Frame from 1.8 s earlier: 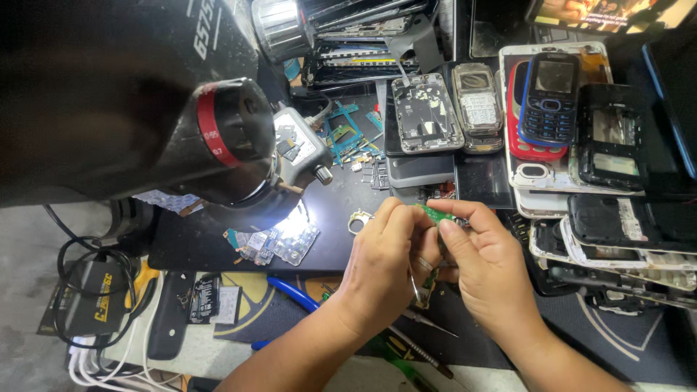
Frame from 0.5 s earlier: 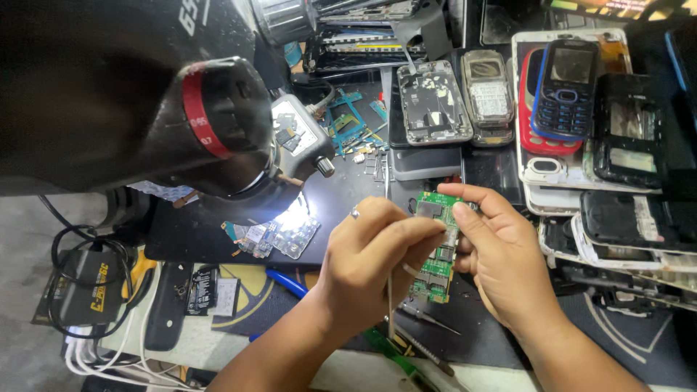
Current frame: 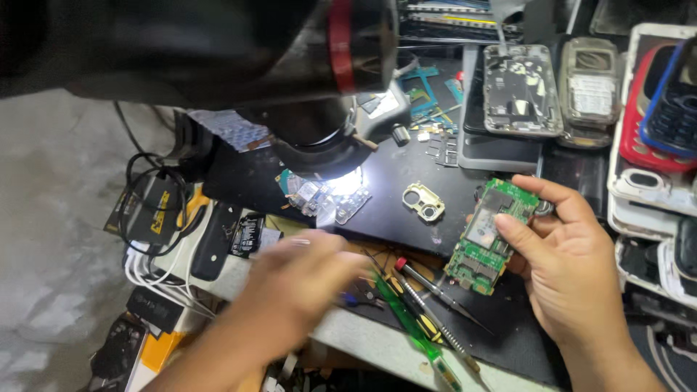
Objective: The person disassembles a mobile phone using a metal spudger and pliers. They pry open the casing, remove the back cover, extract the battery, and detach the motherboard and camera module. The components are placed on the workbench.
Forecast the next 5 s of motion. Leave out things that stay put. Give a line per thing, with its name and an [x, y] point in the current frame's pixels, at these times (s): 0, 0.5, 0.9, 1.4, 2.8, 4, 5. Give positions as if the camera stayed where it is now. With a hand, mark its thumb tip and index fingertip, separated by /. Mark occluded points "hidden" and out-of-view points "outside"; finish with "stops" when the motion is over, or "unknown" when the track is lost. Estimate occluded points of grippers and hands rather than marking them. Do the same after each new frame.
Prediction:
green phone circuit board: [492, 236] [486, 241] [484, 243] [482, 247] [481, 250] outside outside
metal spudger: [284, 297] [200, 304] [230, 288] [436, 272] [418, 252] [457, 279] [415, 195]
cream plastic speaker frame: [424, 201] [424, 201] [424, 201] hidden hidden [506, 229] outside
left hand: [344, 278]/[361, 264] [203, 236]/[199, 232] [237, 255]/[250, 229] [439, 227]/[470, 179] [436, 231]/[427, 223] [480, 266]/[475, 258] outside
right hand: [504, 219]/[515, 182] [499, 223]/[509, 185] [502, 227]/[503, 189] [498, 230]/[498, 190] [502, 227]/[517, 209] outside outside

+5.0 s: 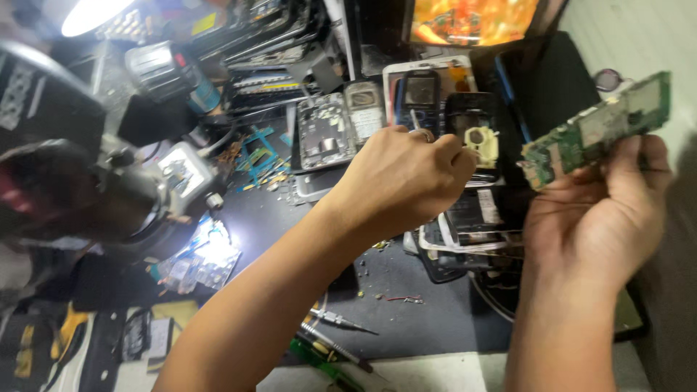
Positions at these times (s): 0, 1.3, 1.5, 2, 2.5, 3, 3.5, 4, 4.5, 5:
green phone circuit board: [597, 131] [306, 269] [309, 262] [298, 260] [301, 260] [299, 257] [302, 253] [306, 247] [304, 247] [297, 260]
blue-handled cutting pliers: hidden hidden hidden [176, 333] [200, 366] [130, 346] [217, 284] hidden hidden hidden
cream plastic speaker frame: [480, 147] hidden hidden hidden [475, 161] stops
left hand: [452, 168]/[451, 164] [258, 286]/[251, 285] [263, 325]/[262, 324] [228, 363]/[229, 345] outside/[215, 373] [213, 387]/[238, 335] [274, 313]/[279, 269] [282, 295]/[286, 269] [287, 295]/[286, 283] [267, 314]/[282, 279]
right hand: [636, 144]/[649, 134] [317, 265]/[325, 254] [320, 258]/[331, 247] [329, 264]/[322, 249] [335, 265]/[331, 247] [340, 260]/[334, 242] [341, 258]/[328, 245] [340, 258]/[329, 245] [340, 257]/[331, 244] [338, 248]/[338, 233]

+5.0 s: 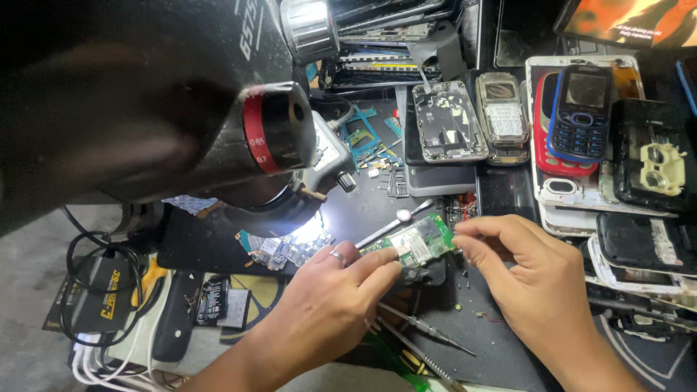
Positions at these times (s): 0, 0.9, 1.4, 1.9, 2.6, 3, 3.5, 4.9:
green phone circuit board: [412, 246] [406, 252] [404, 251] [411, 250] [415, 250] [421, 250] [422, 247] [456, 241]
blue-handled cutting pliers: hidden hidden [391, 283] [389, 285] hidden hidden hidden [438, 247]
left hand: [371, 297]/[396, 264] [369, 293]/[390, 274] [354, 302]/[382, 270] [357, 305]/[384, 262] [378, 257]/[378, 240] [383, 256]/[382, 240] [385, 251]/[387, 240] [411, 267]/[436, 219]
right hand: [465, 241]/[465, 225] [416, 215]/[418, 212] [414, 216]/[418, 212] [418, 212]/[423, 213] [433, 207]/[428, 205] [434, 208]/[432, 210] [425, 206]/[427, 199] outside

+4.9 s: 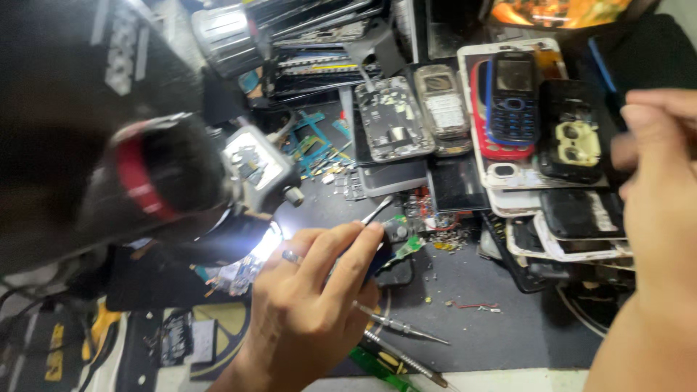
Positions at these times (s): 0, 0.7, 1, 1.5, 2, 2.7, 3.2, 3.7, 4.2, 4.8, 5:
green phone circuit board: [397, 244] [360, 254] [372, 255] [374, 252] [377, 253] [373, 251] [369, 251] [368, 252] [346, 257] stops
blue-handled cutting pliers: [381, 253] [332, 245] [327, 245] [320, 240] [309, 245] [338, 255] [354, 333] [326, 371] [316, 327] [347, 278] [347, 277]
left hand: [360, 276]/[373, 226] [327, 261]/[321, 212] [326, 261]/[318, 214] [321, 256]/[312, 215] [314, 255]/[303, 214] [322, 281]/[327, 255] [341, 352]/[356, 321] outside/[345, 349] [315, 354]/[321, 298] [348, 309]/[347, 292] [350, 308]/[348, 292]
right hand: [644, 130]/[636, 121] [385, 267]/[375, 228] [396, 276]/[387, 226] [395, 275]/[394, 227] [408, 282]/[402, 224] [409, 278]/[401, 220] [417, 277]/[404, 227] [411, 281]/[404, 225] [391, 292]/[390, 233] [388, 287]/[389, 236] [386, 289]/[385, 237]

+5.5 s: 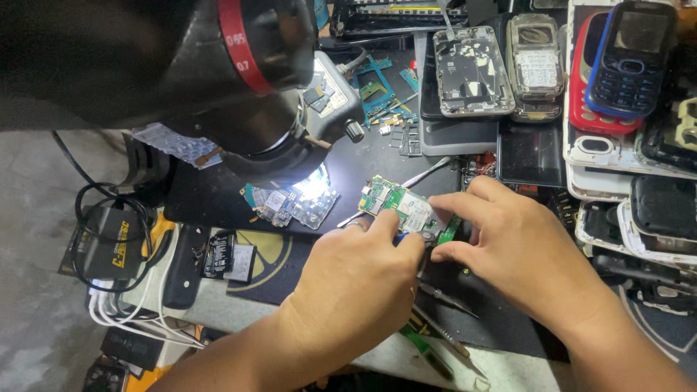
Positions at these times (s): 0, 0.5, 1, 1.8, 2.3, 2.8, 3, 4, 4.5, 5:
green phone circuit board: [409, 210] [410, 209] [409, 209] [435, 210] [435, 210] [435, 210] [435, 210] [420, 211] [413, 203] [410, 202]
blue-handled cutting pliers: [403, 237] [392, 253] [397, 245] [389, 249] [411, 208] [412, 206] [412, 215] [388, 226] [365, 232] [375, 235]
small metal shield cover: [442, 216] [442, 216] [440, 221] [447, 207] [609, 141] outside outside hidden hidden hidden
left hand: [403, 274]/[404, 256] [416, 272]/[420, 242] [406, 272]/[411, 249] [398, 277]/[402, 249] [428, 224]/[436, 187] [428, 229]/[434, 199] [427, 233]/[433, 202] [411, 226]/[404, 184] [378, 258]/[382, 228] [381, 267]/[388, 240]
right hand: [434, 256]/[437, 201] [432, 254]/[437, 201] [434, 248]/[440, 207] [462, 204]/[457, 213] [597, 159]/[614, 149] outside outside [415, 264]/[448, 192] [435, 254]/[441, 198] [432, 255]/[443, 197]

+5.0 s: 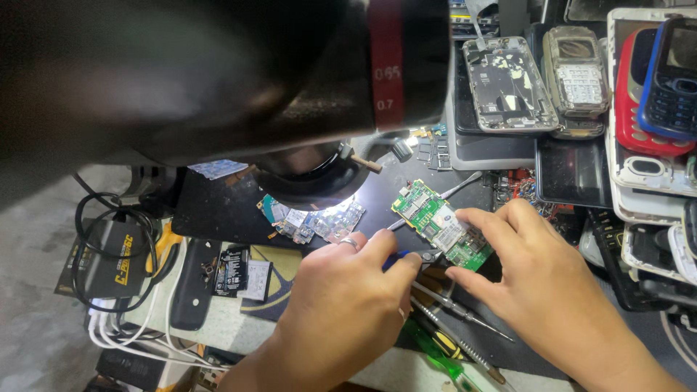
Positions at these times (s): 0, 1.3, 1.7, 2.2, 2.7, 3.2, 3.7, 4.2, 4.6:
green phone circuit board: [441, 225] [447, 241] [447, 242] [449, 238] [442, 252] [436, 245] [437, 248] [444, 253] [444, 251]
blue-handled cutting pliers: [399, 258] [400, 273] [402, 265] [398, 270] [376, 259] [375, 266] [374, 272] [374, 293] hidden
left hand: [406, 294]/[413, 265] [406, 301]/[411, 272] [401, 303]/[398, 299] [402, 303]/[406, 270] [389, 288]/[389, 258] [395, 290]/[395, 256] [394, 293]/[391, 263] [389, 305]/[391, 276] [329, 331]/[360, 300]
right hand: [454, 276]/[466, 216] [454, 275]/[446, 200] [443, 280]/[448, 215] [438, 281]/[453, 220] [471, 266]/[460, 222] [478, 246]/[470, 227] [470, 254]/[469, 234] [467, 268]/[468, 220] [468, 268]/[464, 220]

